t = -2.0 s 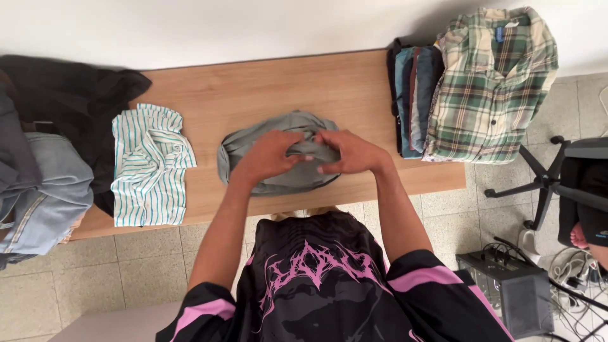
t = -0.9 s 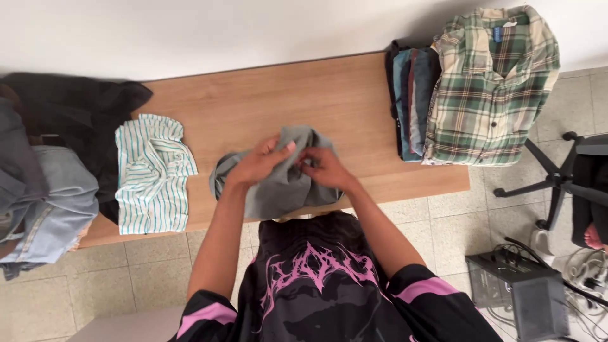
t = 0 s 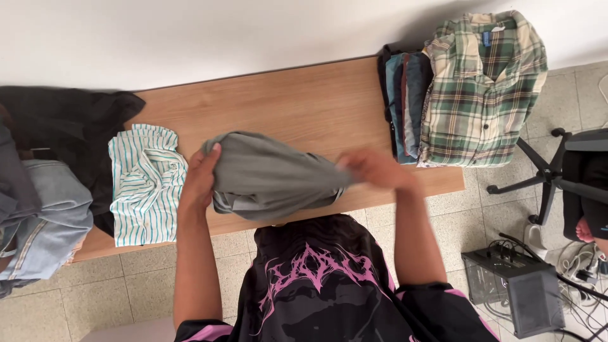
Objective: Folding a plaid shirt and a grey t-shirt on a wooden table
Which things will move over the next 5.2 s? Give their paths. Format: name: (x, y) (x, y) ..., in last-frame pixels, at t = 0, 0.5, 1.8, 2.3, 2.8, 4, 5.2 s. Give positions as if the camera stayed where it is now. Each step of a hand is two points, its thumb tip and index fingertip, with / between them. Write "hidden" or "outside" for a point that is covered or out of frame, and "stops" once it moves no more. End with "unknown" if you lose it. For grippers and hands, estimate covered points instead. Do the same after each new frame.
grey t-shirt: (274, 176) (286, 181) (298, 166) (296, 177) (261, 188) (288, 171) (259, 175)
left hand: (219, 142)/(223, 148) (308, 149)/(291, 124) (318, 192)/(293, 198) (313, 137)/(281, 167) (260, 244)/(247, 197) (269, 182)/(261, 152) (201, 158)/(193, 142)
right hand: (350, 176)/(340, 177) (317, 147)/(320, 131) (356, 101)/(355, 103) (317, 183)/(318, 183) (343, 188)/(335, 192) (262, 206)/(264, 191) (287, 161)/(284, 161)

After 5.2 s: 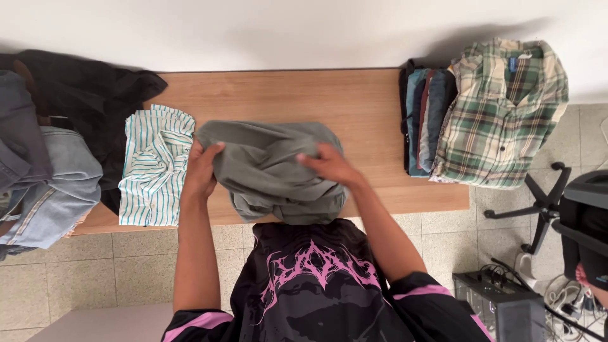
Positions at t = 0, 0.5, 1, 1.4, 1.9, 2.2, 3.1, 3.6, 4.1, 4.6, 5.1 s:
grey t-shirt: (275, 168) (320, 146) (321, 158) (343, 178) (313, 179) (300, 173) (317, 161) (339, 119) (312, 117) (285, 146) (263, 134)
left hand: (221, 144)/(214, 128) (286, 133)/(278, 114) (313, 103)/(308, 85) (344, 163)/(350, 161) (249, 172)/(279, 176) (217, 148)/(224, 126) (187, 158)/(197, 125) (133, 61)/(134, 54) (64, 12)/outside (157, 97)/(107, 124) (59, 50)/(71, 59)
right hand: (305, 157)/(301, 158) (412, 107)/(433, 93) (392, 180)/(390, 172) (333, 157)/(325, 104) (329, 149)/(335, 132) (326, 159)/(332, 139) (424, 134)/(428, 108) (521, 75)/(515, 70) (466, 142)/(467, 102) (438, 129)/(436, 132) (417, 118)/(408, 118)

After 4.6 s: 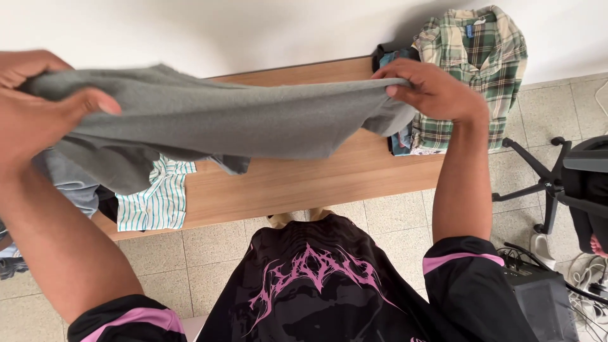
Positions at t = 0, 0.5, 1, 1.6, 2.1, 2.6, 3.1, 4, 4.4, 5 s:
grey t-shirt: (242, 116) (223, 109) (261, 143) (278, 159) (269, 116) (279, 128) (290, 219) (279, 139) (281, 141) (271, 142)
left hand: (119, 81)/(75, 105) (28, 44)/(41, 53) (171, 143)/(183, 143) (231, 204)/(231, 195) (180, 128)/(161, 116) (157, 161)/(167, 142) (147, 230)/(152, 240) (250, 189)/(237, 172) (240, 182)/(228, 167) (250, 132)/(220, 118)
right hand: (387, 88)/(388, 94) (370, 83)/(362, 85) (350, 118)/(351, 126) (340, 160)/(344, 157) (372, 61)/(374, 60) (402, 121)/(390, 110) (415, 157)/(402, 151) (325, 167)/(332, 143) (324, 171)/(332, 144) (301, 178)/(319, 153)

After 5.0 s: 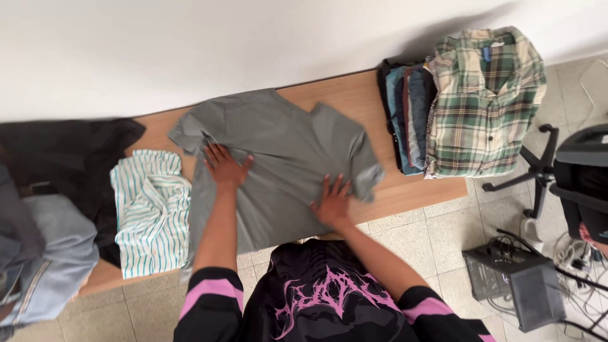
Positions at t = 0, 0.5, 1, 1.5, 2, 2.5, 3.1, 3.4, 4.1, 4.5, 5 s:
left hand: (252, 159)/(218, 146) (253, 191)/(225, 182) (257, 156)/(232, 143) (235, 173)/(229, 167) (200, 147)/(183, 143) (198, 154)/(168, 140) (242, 215)/(216, 200) (223, 233)/(198, 233) (208, 256)/(209, 257) (206, 263)/(205, 272) (197, 274)/(197, 270)
right hand: (311, 205)/(327, 177) (320, 178)/(318, 151) (350, 177)/(365, 155) (345, 171)/(351, 163) (318, 111)/(327, 93) (332, 112)/(340, 92) (327, 183)/(335, 155) (352, 198)/(356, 185) (368, 215)/(377, 218) (380, 212)/(384, 214) (360, 229)/(371, 223)

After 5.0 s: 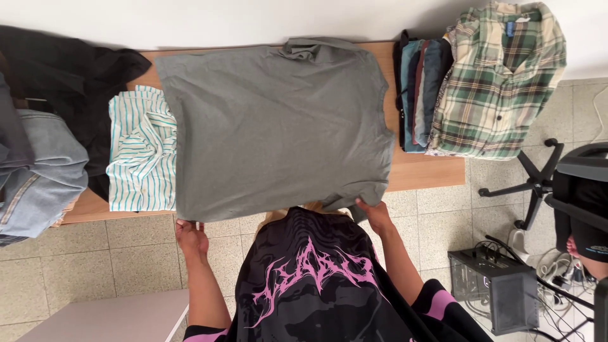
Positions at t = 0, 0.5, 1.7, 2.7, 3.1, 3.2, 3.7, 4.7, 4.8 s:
grey t-shirt: (277, 128) (280, 127) (280, 131) (279, 136) (276, 122) (275, 120) (276, 113) (278, 135) (277, 135)
left hand: (183, 218)/(184, 213) (178, 218)/(182, 214) (193, 225)/(191, 226) (195, 229)/(190, 232) (169, 179)/(155, 177) (166, 159)/(152, 157) (187, 173)/(172, 172) (181, 200)/(174, 198) (184, 192)/(173, 189)
right hand: (352, 197)/(364, 196) (366, 193)/(365, 198) (373, 222)/(372, 215) (378, 218)/(376, 217) (378, 139)/(382, 140) (371, 116)/(377, 119) (377, 154)/(387, 142) (388, 167)/(394, 162) (381, 160)/(388, 153)

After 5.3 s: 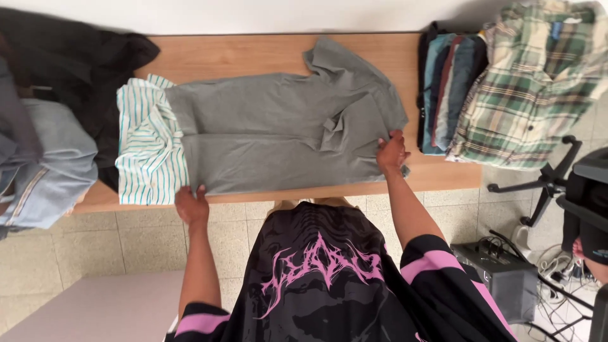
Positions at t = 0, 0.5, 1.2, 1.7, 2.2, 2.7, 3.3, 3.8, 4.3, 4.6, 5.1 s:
grey t-shirt: (290, 130) (289, 133) (284, 137) (286, 133) (288, 135) (290, 139) (294, 137) (290, 135) (293, 133) (296, 137) (298, 140)
left hand: (202, 188)/(192, 191) (189, 190)/(171, 186) (328, 130)/(332, 119) (330, 113)/(333, 112) (336, 122)/(324, 120) (336, 131)/(332, 123) (323, 176)/(327, 172) (298, 176)/(297, 160) (255, 192)/(230, 176) (246, 190)/(226, 174) (192, 113)/(182, 98)
right hand: (382, 142)/(392, 136) (375, 135)/(386, 122) (376, 117)/(378, 113) (377, 117)/(377, 111) (370, 108)/(373, 105) (388, 127)/(384, 122) (376, 179)/(373, 173) (355, 174)/(354, 158) (344, 173)/(348, 153) (348, 169)/(354, 153) (343, 74)/(350, 58)

